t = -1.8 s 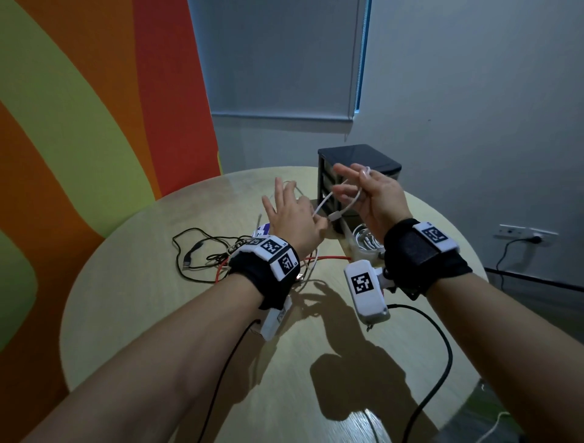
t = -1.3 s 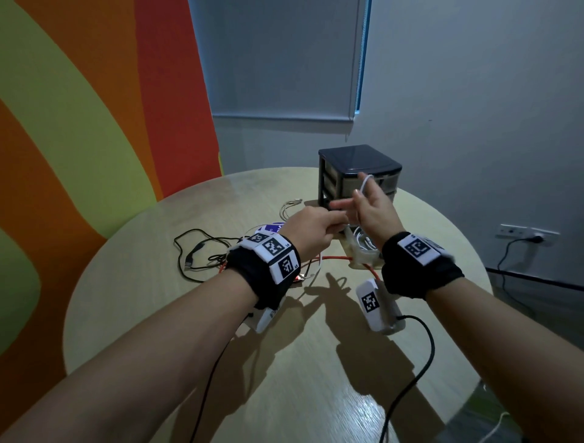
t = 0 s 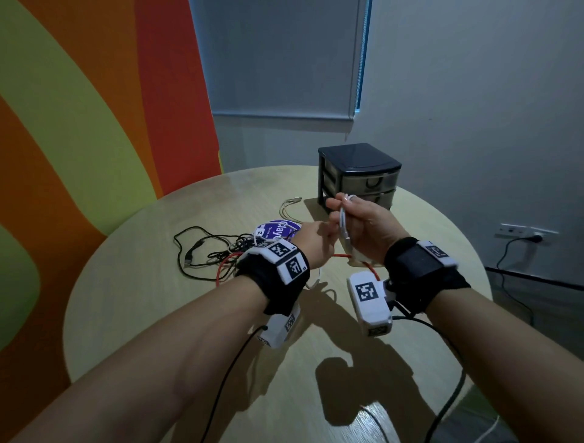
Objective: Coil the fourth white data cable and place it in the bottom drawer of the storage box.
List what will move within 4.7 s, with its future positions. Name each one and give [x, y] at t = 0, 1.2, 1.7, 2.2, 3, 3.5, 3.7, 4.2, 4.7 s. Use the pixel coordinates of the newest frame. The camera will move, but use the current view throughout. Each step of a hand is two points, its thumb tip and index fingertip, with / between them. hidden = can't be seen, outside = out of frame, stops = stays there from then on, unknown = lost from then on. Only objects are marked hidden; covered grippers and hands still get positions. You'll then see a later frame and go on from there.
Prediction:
white data cable: [344, 222] [342, 216] [337, 231] [334, 238] [355, 195] [354, 202] [357, 211] [350, 216] [343, 229]
left hand: [331, 237]/[332, 242] [351, 223]/[353, 220] [330, 225]/[337, 230] [334, 201]/[328, 220] [316, 211]/[319, 202] [330, 219]/[321, 220] [347, 230]/[333, 237] [352, 238]/[333, 252] [338, 203]/[336, 207]
right hand: [338, 198]/[336, 197] [359, 194]/[363, 234] [355, 199]/[349, 227] [338, 215]/[329, 228] [387, 178]/[376, 173] [372, 177]/[354, 180] [365, 184]/[349, 189] [348, 202]/[343, 208] [336, 224]/[342, 230]

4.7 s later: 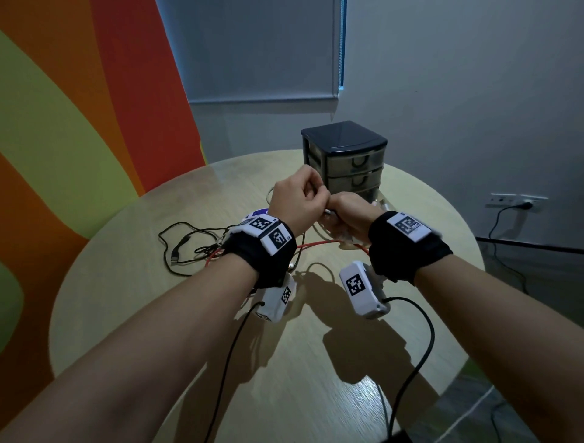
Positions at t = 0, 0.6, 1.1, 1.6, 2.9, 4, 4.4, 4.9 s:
white data cable: [329, 213] [320, 235] [331, 201] [342, 214] [335, 217] [333, 216] [335, 223] [343, 220]
left hand: [322, 186]/[321, 190] [313, 169]/[313, 209] [306, 202]/[301, 206] [343, 226]/[332, 229] [324, 196]/[330, 192] [322, 196]/[329, 204] [328, 199]/[334, 198] [340, 202]/[336, 190]
right hand: [322, 208]/[327, 213] [311, 193]/[324, 207] [342, 176]/[339, 181] [333, 192]/[328, 200] [336, 187]/[338, 201] [333, 186]/[335, 205] [326, 190]/[335, 211] [338, 191]/[335, 203]

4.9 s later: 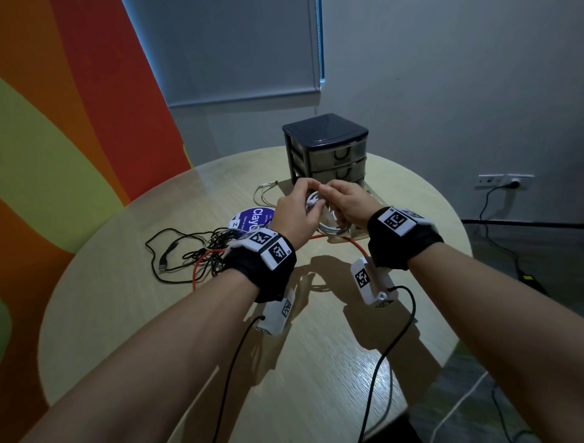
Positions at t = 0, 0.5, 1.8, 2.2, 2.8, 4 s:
white data cable: [327, 214] [316, 208] [312, 203] [330, 208] [351, 187] [347, 201]
left hand: [322, 196]/[318, 184] [301, 184]/[297, 182] [299, 184]/[299, 182] [321, 196]/[325, 197] [340, 177]/[341, 181] [354, 196]/[349, 187]
right hand: [319, 186]/[318, 197] [325, 193]/[313, 201] [320, 201]/[313, 204] [340, 200]/[336, 201] [356, 183]/[357, 178] [351, 185]/[357, 185]

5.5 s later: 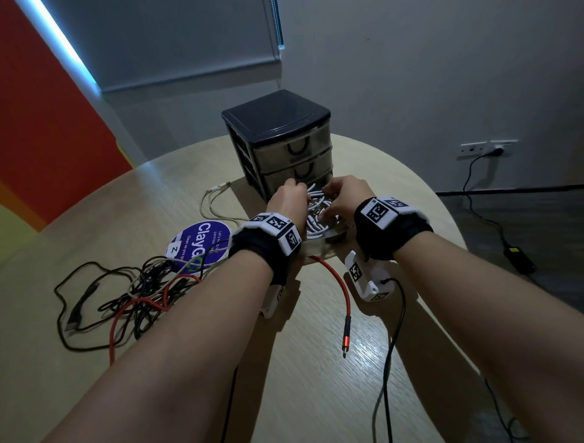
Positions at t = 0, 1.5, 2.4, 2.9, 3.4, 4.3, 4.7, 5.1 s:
white data cable: [317, 206] [315, 213] [319, 210] [320, 210] [315, 212] [315, 214] stops
left hand: [301, 193]/[299, 191] [298, 204]/[300, 198] [314, 201]/[310, 196] [312, 202]/[306, 201] [295, 197]/[302, 194] [308, 198]/[305, 203] [302, 195]/[300, 193] [304, 204]/[313, 200]
right hand: [321, 216]/[324, 190] [319, 214]/[314, 191] [321, 202]/[322, 192] [322, 207]/[323, 193] [327, 212]/[317, 186] [325, 207]/[308, 195] [320, 206]/[309, 192] [313, 201]/[309, 196]

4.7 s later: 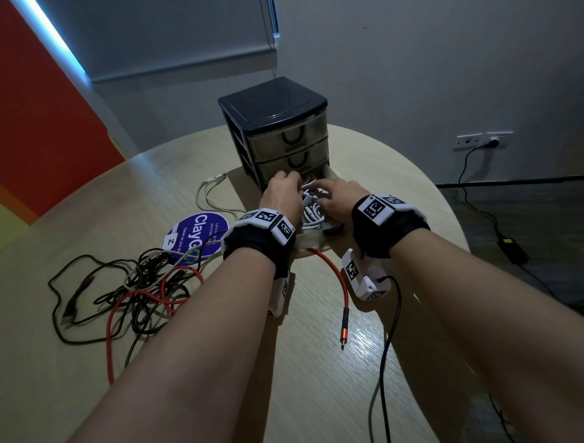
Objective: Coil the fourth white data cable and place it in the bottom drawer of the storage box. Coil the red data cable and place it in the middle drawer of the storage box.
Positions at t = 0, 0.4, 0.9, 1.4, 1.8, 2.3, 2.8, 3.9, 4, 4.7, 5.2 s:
white data cable: [311, 206] [312, 209] [308, 220] stops
red data cable: [320, 255] [320, 255] [320, 255] [320, 255] [320, 255] [215, 289] [223, 256] [192, 216] [182, 210] [103, 82] [150, 107]
left hand: [300, 186]/[298, 184] [303, 195]/[311, 190] [263, 184]/[271, 176] [201, 214]/[212, 210] [157, 263]/[163, 258] [173, 273]/[172, 272] [195, 276]/[195, 277] [99, 210]/[89, 238] [84, 200]/[84, 229] outside [42, 126]/[23, 119]
right hand: [318, 197]/[307, 183] [311, 191]/[307, 187] [330, 180]/[314, 181] [272, 192]/[256, 192] [237, 247]/[227, 250] [206, 291]/[209, 280] [214, 269]/[223, 266] [246, 276]/[245, 277] [229, 282]/[229, 285] [233, 222]/[226, 252] [256, 179]/[248, 211]

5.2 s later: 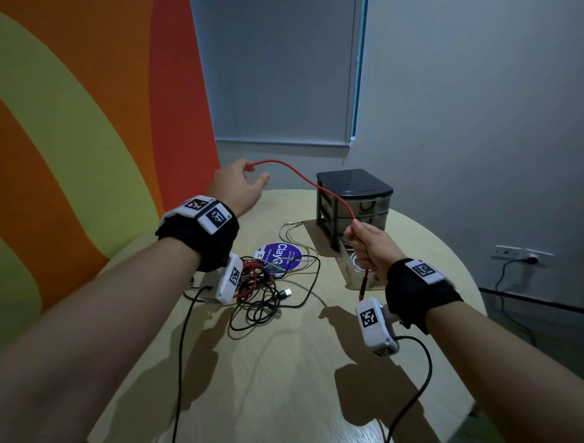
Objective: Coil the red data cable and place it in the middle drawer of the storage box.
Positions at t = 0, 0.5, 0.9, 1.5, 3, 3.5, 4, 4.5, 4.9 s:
red data cable: [297, 172] [315, 212] [306, 236] [314, 268] [316, 271] [321, 246] [340, 243] [349, 223] [343, 212]
left hand: [267, 172]/[252, 166] [303, 212]/[298, 219] [293, 262]/[293, 257] [331, 253]/[316, 250] [322, 257]/[301, 263] [303, 224]/[305, 250] [324, 261]/[318, 263] [322, 246]/[322, 244] [314, 230]/[311, 230]
right hand: [353, 221]/[346, 236] [334, 214]/[329, 230] [329, 213]/[325, 215] [318, 245]/[314, 261] [315, 240]/[321, 273] [331, 225]/[347, 244] [345, 221]/[336, 223] [338, 214]/[328, 219] [322, 218]/[322, 220]

